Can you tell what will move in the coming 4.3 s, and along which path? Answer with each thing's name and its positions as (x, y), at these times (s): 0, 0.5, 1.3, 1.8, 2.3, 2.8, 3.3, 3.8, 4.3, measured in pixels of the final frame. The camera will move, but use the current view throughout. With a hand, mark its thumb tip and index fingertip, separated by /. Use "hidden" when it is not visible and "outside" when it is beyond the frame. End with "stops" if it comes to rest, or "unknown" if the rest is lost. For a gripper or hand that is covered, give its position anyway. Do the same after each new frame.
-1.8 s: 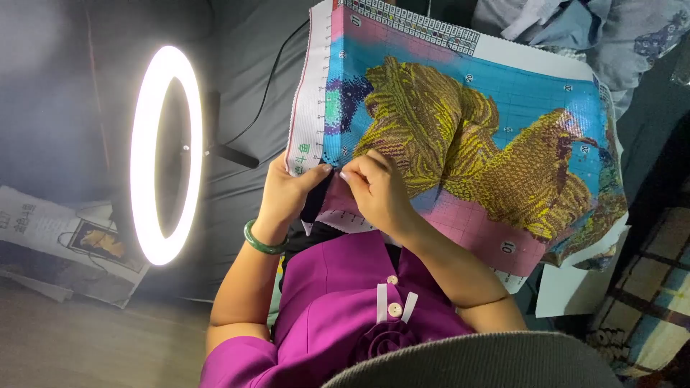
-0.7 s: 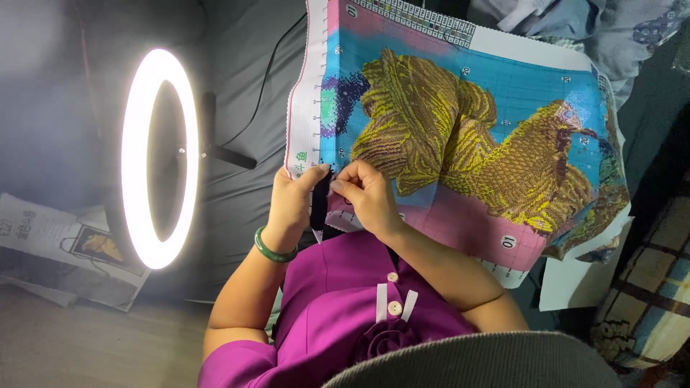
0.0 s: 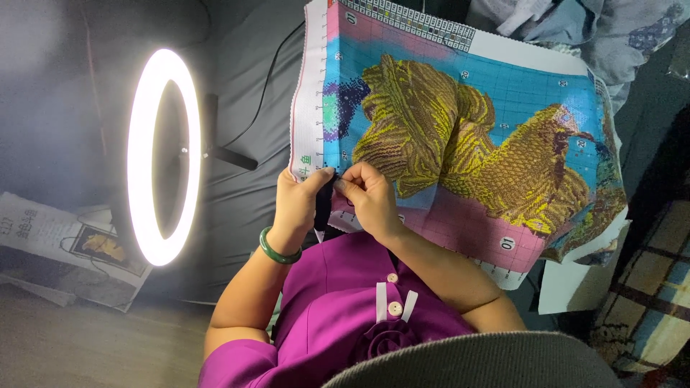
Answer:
needle with dark thread: (335, 180) (336, 182) (338, 184) (338, 184) (340, 184) (341, 178) (431, 125) (338, 167) (339, 168)
left hand: (334, 165)/(327, 164) (333, 169)/(324, 163) (335, 177)/(328, 169) (338, 177)/(330, 172) (340, 178)/(334, 173) (334, 187)/(325, 164) (327, 176)/(321, 160) stops
right hand: (336, 183)/(339, 187) (337, 183)/(342, 188) (341, 183)/(347, 189) (342, 185)/(347, 192) (343, 185)/(346, 188) (347, 165)/(347, 177) (443, 118)/(436, 127) (348, 166)/(345, 166) (350, 171)/(344, 169)

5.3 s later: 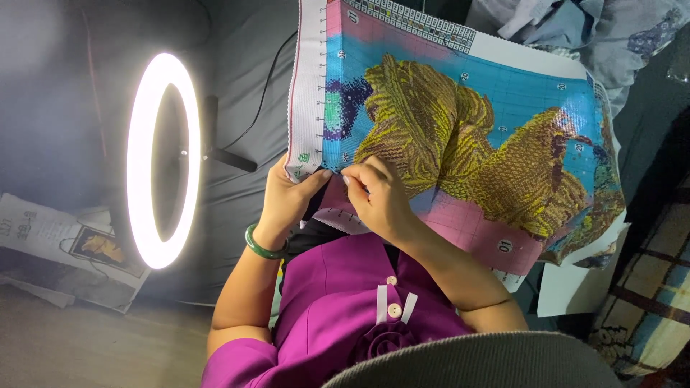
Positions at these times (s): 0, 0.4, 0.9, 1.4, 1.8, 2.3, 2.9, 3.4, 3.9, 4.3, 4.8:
needle with dark thread: (339, 174) (339, 173) (341, 173) (340, 174) (342, 174) (345, 177) (348, 180) (350, 181) (349, 180) (348, 181) (350, 187)
left hand: (332, 173)/(321, 164) (334, 173)/(323, 164) (334, 172)/(321, 165) (334, 173)/(322, 165) (336, 173)/(323, 167) (345, 168)/(330, 156) (349, 172)/(335, 157) (345, 176)/(333, 164) (347, 182)/(331, 166) (350, 175)/(333, 161) (352, 179)/(342, 161)
right hand: (351, 176)/(345, 174) (351, 177)/(346, 175) (352, 177)/(345, 175) (353, 177)/(346, 174) (353, 177)/(347, 175) (351, 175)/(351, 177) (353, 176)/(356, 181) (355, 176)/(359, 182) (355, 179)/(356, 185) stops

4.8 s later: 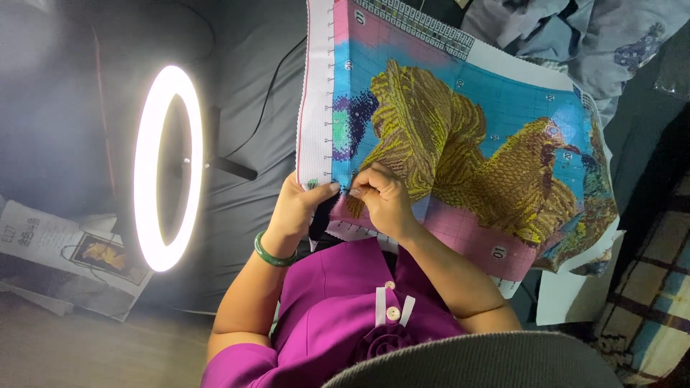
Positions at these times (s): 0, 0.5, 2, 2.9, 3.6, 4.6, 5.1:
needle with dark thread: (347, 192) (349, 194) (334, 173) (335, 168) (340, 170) (332, 179) (326, 171)
left hand: (349, 184)/(340, 166) (353, 188)/(341, 169) (322, 161)/(312, 149) (339, 175)/(320, 156) (343, 177)/(327, 155) (322, 162)/(318, 165) (315, 157)/(313, 160)
right hand: (349, 187)/(355, 192) (353, 190)/(359, 194) (342, 173)/(340, 175) (345, 163)/(347, 171) (340, 164)/(350, 172) (338, 183)/(338, 199) (336, 170)/(330, 187)

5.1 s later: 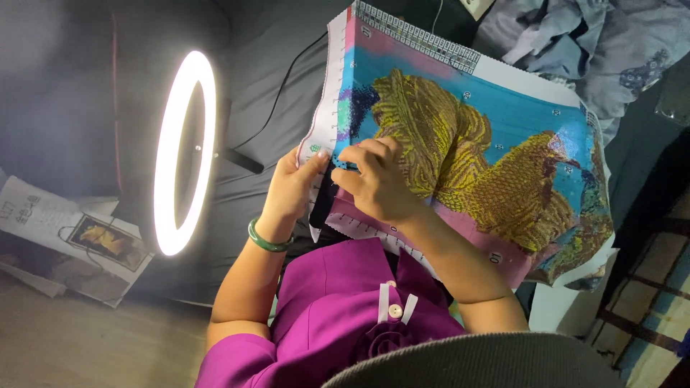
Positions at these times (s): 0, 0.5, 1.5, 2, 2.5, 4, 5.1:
needle with dark thread: (336, 165) (416, 160) (411, 149) (338, 166) (338, 166) (332, 167) (339, 172)
left hand: (324, 152)/(321, 155) (312, 147)/(310, 143) (348, 177)/(328, 150) (341, 168)/(325, 147) (340, 170)/(324, 149) (339, 180)/(325, 157) (345, 175)/(328, 149)
right hand: (346, 165)/(339, 181) (444, 153)/(441, 158) (423, 151)/(412, 148) (347, 170)/(343, 168) (347, 167)/(342, 170) (338, 173)/(331, 176) (347, 176)/(345, 175)

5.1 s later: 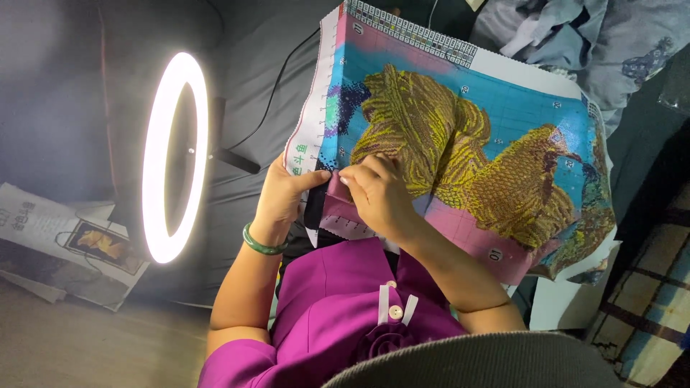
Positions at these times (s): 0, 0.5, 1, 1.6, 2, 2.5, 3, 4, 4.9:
needle with dark thread: (336, 174) (339, 173) (340, 174) (339, 176) (334, 172) (445, 162) (335, 172) stops
left hand: (342, 176)/(324, 151) (343, 176)/(325, 153) (340, 172)/(323, 152) (342, 175)/(324, 153) (339, 186)/(323, 163) (325, 155)/(316, 145) (336, 171)/(318, 151) (339, 173)/(321, 149) (332, 191)/(316, 158)
right hand: (345, 177)/(343, 176) (349, 176)/(345, 176) (348, 174)/(344, 177) (345, 176)/(346, 176) (346, 170)/(331, 189) (465, 150)/(452, 156) (349, 175)/(341, 178) (344, 174)/(344, 178) (332, 173)/(331, 177)

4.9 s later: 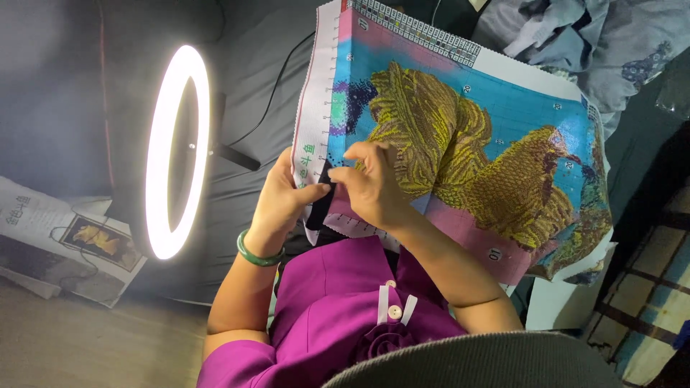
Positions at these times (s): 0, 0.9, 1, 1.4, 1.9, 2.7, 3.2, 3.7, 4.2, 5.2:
needle with dark thread: (333, 168) (341, 174) (334, 175) (332, 169) (334, 169) (339, 171) (331, 169) (434, 164) (335, 179) (338, 172)
left hand: (334, 188)/(318, 155) (340, 177)/(320, 153) (339, 176)/(320, 151) (338, 174)/(319, 148) (338, 173)/(319, 150) (341, 170)/(326, 149) (337, 182)/(319, 155) (323, 159)/(318, 150) (338, 174)/(321, 152) (340, 172)/(324, 150)
right hand: (335, 171)/(333, 174) (354, 171)/(347, 175) (344, 181)/(338, 177) (342, 174)/(336, 171) (345, 173)/(339, 173) (344, 172)/(346, 177) (335, 175)/(327, 172) (451, 149)/(438, 158) (341, 183)/(338, 183) (345, 175)/(345, 178)

